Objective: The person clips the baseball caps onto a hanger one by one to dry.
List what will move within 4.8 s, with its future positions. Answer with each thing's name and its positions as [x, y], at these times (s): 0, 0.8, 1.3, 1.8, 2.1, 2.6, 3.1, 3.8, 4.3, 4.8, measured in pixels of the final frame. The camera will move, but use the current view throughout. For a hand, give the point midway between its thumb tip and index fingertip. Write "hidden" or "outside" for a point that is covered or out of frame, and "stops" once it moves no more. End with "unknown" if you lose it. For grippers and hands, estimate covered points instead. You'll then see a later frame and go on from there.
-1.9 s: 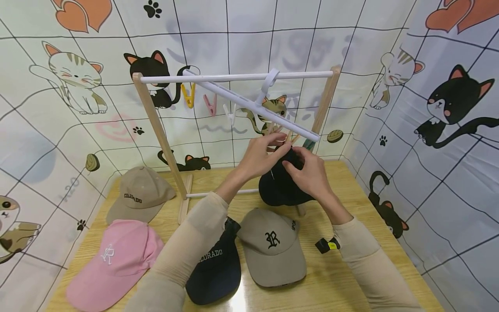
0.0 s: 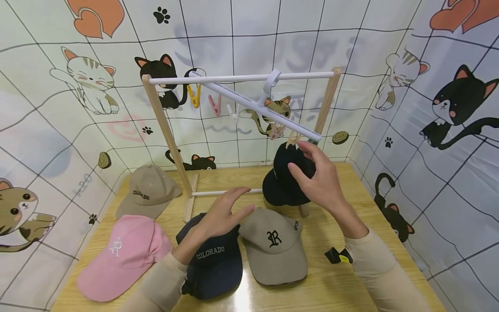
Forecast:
left hand: [255, 197] [259, 205] [260, 207] [262, 205] [263, 209] [264, 215] [270, 208] [272, 212] [277, 212] [278, 208]
right hand: [297, 154] [284, 142] [281, 136] [277, 132] [275, 132] [277, 131] [278, 132] [284, 134] [283, 133] [280, 133]

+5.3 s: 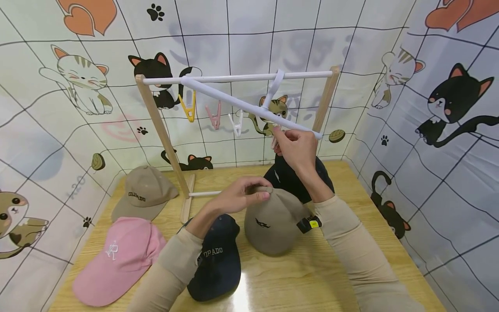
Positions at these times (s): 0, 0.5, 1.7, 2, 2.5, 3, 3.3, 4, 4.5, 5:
taupe cap with black R: [274, 222] [271, 204] [266, 185] [265, 184] [263, 184] [261, 184] [262, 186] [261, 184] stops
left hand: [274, 194] [270, 175] [264, 155] [265, 155] [265, 153] [264, 151] [265, 150] [266, 146] stops
right hand: [277, 135] [277, 136] [274, 137] [273, 138] [272, 138] [272, 137] [272, 137] [270, 136] stops

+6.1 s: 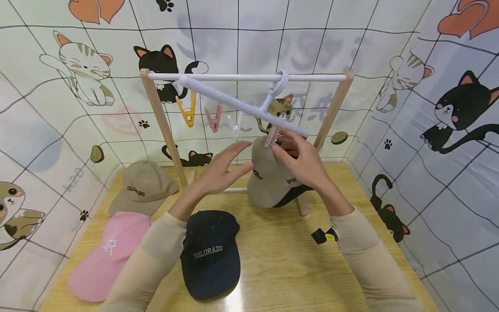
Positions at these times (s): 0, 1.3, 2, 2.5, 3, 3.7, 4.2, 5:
left hand: [254, 153] [213, 196] [202, 206] [202, 209] [207, 213] [206, 214] [206, 215] [212, 208]
right hand: [279, 139] [263, 153] [241, 140] [237, 127] [234, 122] [231, 119] [232, 117] [224, 123]

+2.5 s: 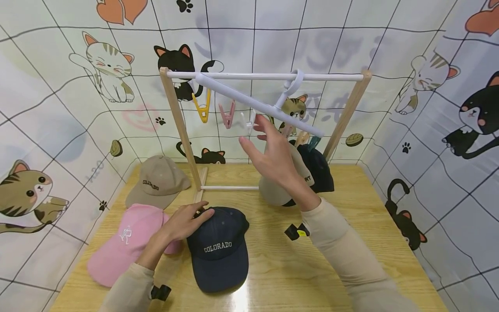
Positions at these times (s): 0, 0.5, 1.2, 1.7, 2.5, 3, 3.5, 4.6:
navy Colorado cap: [218, 247] [218, 247] [218, 248] [218, 249] [220, 244] [223, 240] [226, 235] [239, 205]
lavender hanger with clips: [276, 111] [276, 111] [276, 111] [276, 112] [267, 113] [265, 113] stops
left hand: [214, 206] [218, 210] [218, 210] [217, 211] [223, 205] [227, 204] [229, 202] [235, 181]
right hand: [251, 126] [248, 120] [245, 117] [246, 115] [238, 121] [238, 123] stops

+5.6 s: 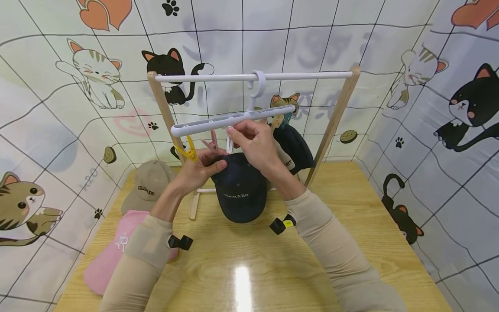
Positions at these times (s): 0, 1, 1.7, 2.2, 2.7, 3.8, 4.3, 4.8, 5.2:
navy Colorado cap: [239, 188] [228, 192] [229, 191] [230, 191] [230, 188] [225, 183] [224, 182] [230, 186] [230, 186]
left hand: [231, 161] [229, 156] [229, 152] [229, 147] [229, 147] [227, 145] [224, 142] [219, 142] [214, 148]
right hand: [231, 132] [232, 132] [232, 132] [231, 133] [231, 134] [230, 135] [229, 138] [235, 141] [241, 143]

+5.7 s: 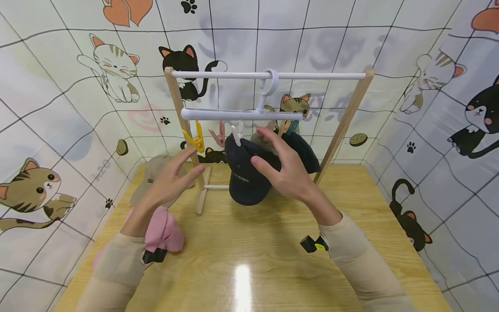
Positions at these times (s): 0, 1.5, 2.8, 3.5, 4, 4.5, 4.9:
pink baseball cap: [156, 231] [156, 231] [156, 231] [140, 240] [135, 241] [136, 245] [140, 245]
left hand: [204, 157] [155, 197] [160, 205] [156, 207] [157, 205] [163, 214] [172, 217]
right hand: [258, 144] [227, 146] [218, 137] [214, 134] stops

